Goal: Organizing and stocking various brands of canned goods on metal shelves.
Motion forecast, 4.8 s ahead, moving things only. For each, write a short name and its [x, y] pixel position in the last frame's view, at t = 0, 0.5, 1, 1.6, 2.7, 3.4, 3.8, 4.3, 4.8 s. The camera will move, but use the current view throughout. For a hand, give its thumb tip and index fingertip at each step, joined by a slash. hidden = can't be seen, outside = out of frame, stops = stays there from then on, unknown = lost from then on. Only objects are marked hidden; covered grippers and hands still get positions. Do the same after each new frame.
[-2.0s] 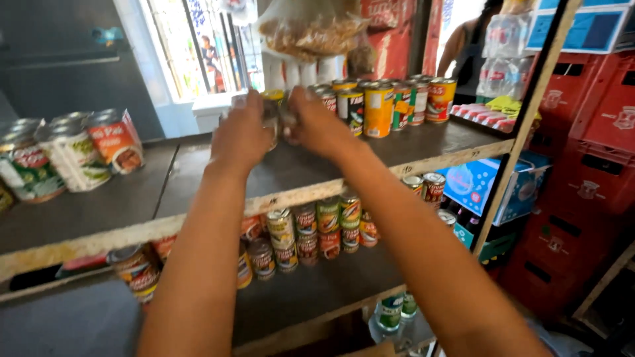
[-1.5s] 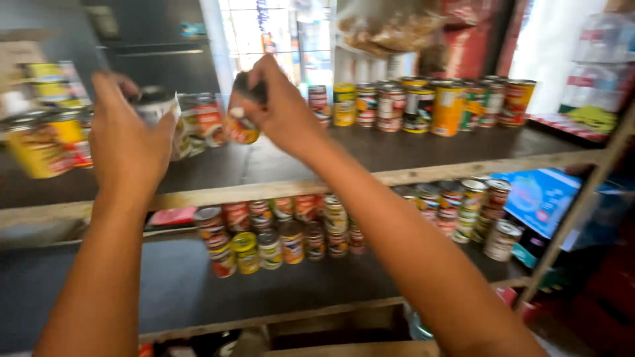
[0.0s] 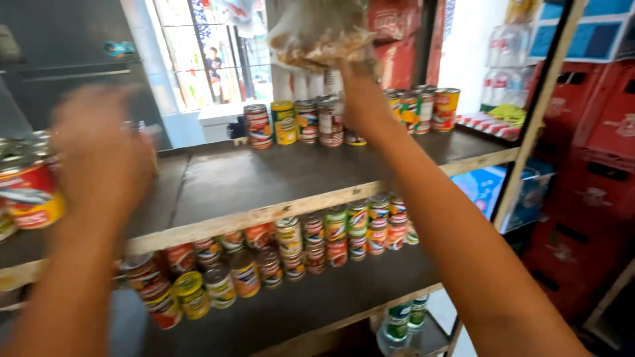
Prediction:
black and yellow can: [355, 133] [378, 105] [363, 101] [174, 162] outside stops
yellow-orange can: hidden [391, 105] [388, 106] [264, 154] [14, 163] stops
white and green Young's Town mackerel can: [289, 236] [289, 236] [289, 236] [289, 236] [289, 236] [289, 236] [300, 230] [282, 271] [195, 177]
dark green Young's Town sardine can: [314, 229] [314, 229] [314, 229] [314, 229] [314, 229] [314, 229] [325, 223] [345, 265] [269, 166]
left hand: [147, 140]/[127, 94] [362, 111]/[370, 80] [365, 113]/[369, 91] [196, 146]/[163, 113] [22, 251]/outside [295, 253]/[285, 223] [306, 233]/[293, 223] [296, 287]/[273, 286] [213, 181]/[172, 154]
right hand: [342, 106]/[336, 59] [394, 101]/[401, 75] [386, 109]/[398, 84] [278, 142]/[279, 108] [98, 223]/[70, 158] [343, 234]/[342, 209] [323, 235]/[329, 219] [344, 286]/[364, 268] [271, 173]/[281, 140]

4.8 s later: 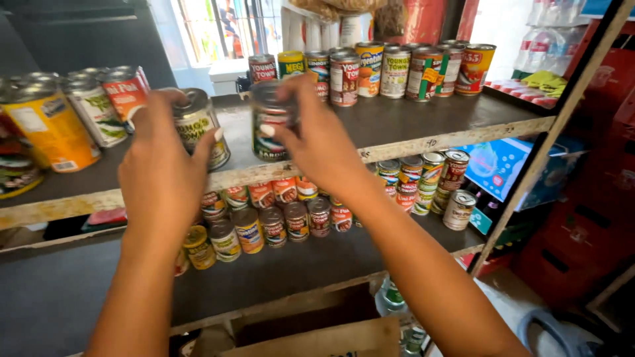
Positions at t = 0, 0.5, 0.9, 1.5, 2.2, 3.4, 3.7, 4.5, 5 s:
white and green Young's Town mackerel can: [198, 129] [119, 129] [6, 157] hidden hidden outside stops
dark green Young's Town sardine can: [273, 121] [174, 131] [71, 145] [58, 153] [58, 153] [58, 153] [58, 153] hidden hidden
green Fresca sardine can: [346, 187] [346, 187] [346, 187] [346, 187] [346, 187] [152, 128] [56, 155] outside outside
green Fresca sardine can: [366, 182] [366, 182] [366, 182] [366, 182] [366, 182] [270, 111] [150, 144] [40, 144] [15, 140]
left hand: [216, 134]/[174, 102] [138, 136]/[98, 105] [28, 157]/outside [135, 212]/[118, 195] [340, 203]/[340, 175] [179, 154]/[116, 116] [87, 158]/[41, 123] [2, 168]/outside outside
right hand: [277, 131]/[288, 94] [186, 136]/[182, 94] [78, 143]/[66, 96] [199, 204]/[182, 171] [384, 199]/[380, 169] [280, 140]/[299, 115] [161, 145]/[170, 104] [86, 158]/[47, 83] [44, 166]/[5, 91]

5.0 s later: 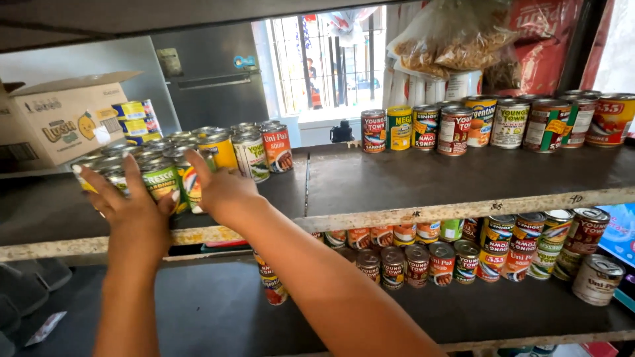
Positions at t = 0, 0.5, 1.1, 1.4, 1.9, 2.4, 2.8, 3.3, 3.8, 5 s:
green Fresca sardine can: [162, 185] [195, 201] stops
green Fresca sardine can: [193, 178] [226, 184] stops
dark red Young's Town can: [417, 266] [417, 266] [417, 266] [426, 263] [433, 292] [313, 194] [239, 204] [233, 192] [229, 182] [222, 177]
orange-red Uni-Pak squid can: [442, 264] [442, 264] [442, 264] [449, 262] [457, 285] [415, 167] [269, 202] [249, 174] [248, 176] [246, 161]
left hand: [172, 198]/[128, 159] [195, 249]/[182, 229] [401, 286]/[402, 262] [430, 282]/[426, 265] [439, 304]/[432, 284] [330, 206]/[295, 183] [249, 206]/[229, 180] [232, 215]/[222, 164] [233, 202]/[220, 159] [232, 200]/[217, 199]
right hand: [204, 198]/[194, 145] [290, 229]/[282, 179] [463, 275]/[458, 258] [453, 285]/[454, 260] [457, 302]/[464, 282] [404, 191]/[439, 162] [276, 207]/[278, 171] [259, 186]/[253, 150] [265, 175]/[256, 140] [250, 192]/[244, 173]

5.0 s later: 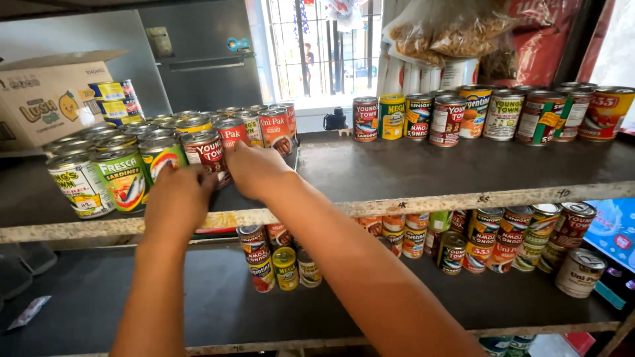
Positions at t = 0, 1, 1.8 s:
left hand: [217, 181]/[202, 180] [319, 221]/[322, 207] [485, 263]/[478, 244]
right hand: [237, 174]/[231, 154] [472, 291]/[466, 273] [586, 278]/[616, 265]

